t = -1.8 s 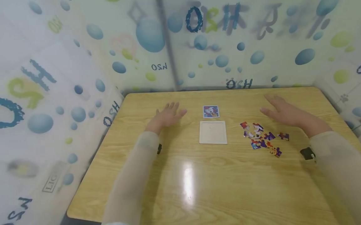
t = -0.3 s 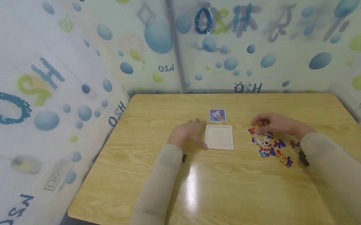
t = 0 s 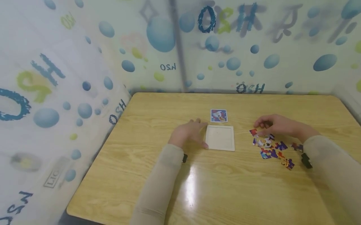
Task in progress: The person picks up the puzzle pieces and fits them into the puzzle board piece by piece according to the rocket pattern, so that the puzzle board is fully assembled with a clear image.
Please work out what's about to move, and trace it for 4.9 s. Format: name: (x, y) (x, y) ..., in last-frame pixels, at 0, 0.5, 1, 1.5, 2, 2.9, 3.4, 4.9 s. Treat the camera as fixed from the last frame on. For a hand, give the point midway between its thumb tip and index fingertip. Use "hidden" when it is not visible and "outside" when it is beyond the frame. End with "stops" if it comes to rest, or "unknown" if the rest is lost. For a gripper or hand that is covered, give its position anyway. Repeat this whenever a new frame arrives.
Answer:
red corner puzzle piece: (253, 132) (253, 132) (253, 132) (251, 125) (217, 125) (212, 130) stops
right hand: (252, 130) (252, 132) (253, 132) (250, 126) (217, 128) (212, 132) (212, 128) (267, 133)

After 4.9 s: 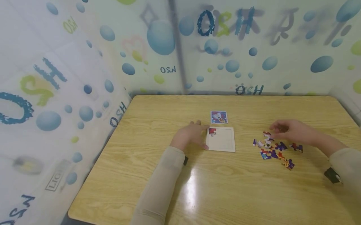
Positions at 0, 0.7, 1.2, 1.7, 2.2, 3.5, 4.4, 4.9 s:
red, white and navy edge puzzle piece: (268, 134) (268, 134) (268, 135) (269, 135) (269, 134) (270, 134) (248, 119) (234, 123)
right hand: (266, 133) (267, 136) (268, 137) (270, 133) (268, 135) (268, 135) (247, 121) (232, 125)

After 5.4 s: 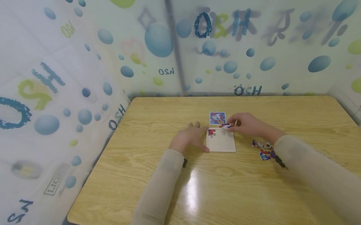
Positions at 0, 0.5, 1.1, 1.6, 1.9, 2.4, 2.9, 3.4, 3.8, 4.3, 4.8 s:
red, white and navy edge puzzle piece: (226, 126) (221, 130) (219, 131) stops
right hand: (224, 128) (220, 131) (218, 132) (218, 133) (217, 133) (222, 125) (244, 121) (263, 130) (271, 135) (277, 146) (276, 144)

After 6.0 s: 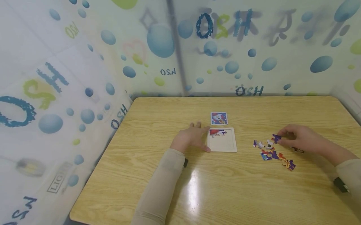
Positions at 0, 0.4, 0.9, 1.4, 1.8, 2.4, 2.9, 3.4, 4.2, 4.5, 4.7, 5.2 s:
purple corner puzzle piece: (276, 138) (275, 138) (262, 134) (248, 140) (248, 140) (247, 140) (244, 137) (234, 132) (226, 130) stops
right hand: (274, 139) (273, 139) (260, 136) (241, 136) (241, 136) (240, 141) (239, 137) (232, 131) (223, 130) stops

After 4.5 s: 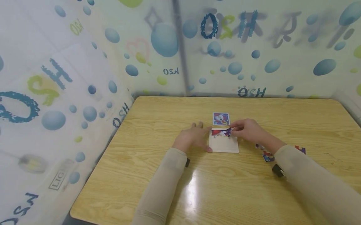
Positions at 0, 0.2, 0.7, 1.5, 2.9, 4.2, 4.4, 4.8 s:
right hand: (227, 131) (228, 131) (228, 132) (227, 134) (227, 133) (234, 131) (245, 135) (258, 144)

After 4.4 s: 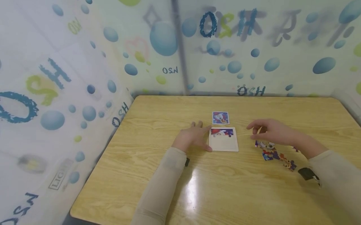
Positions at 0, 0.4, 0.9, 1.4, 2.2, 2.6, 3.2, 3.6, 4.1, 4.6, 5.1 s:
white puzzle piece with purple edge: (259, 144) (260, 144) (255, 141) (254, 139) (253, 140) (253, 140) (254, 140) (240, 135) (220, 134) (215, 137) (215, 137)
right hand: (244, 134) (257, 143) (254, 142) (252, 141) (252, 141) (251, 141) (251, 142) (238, 137) (218, 136) (213, 138) (214, 139)

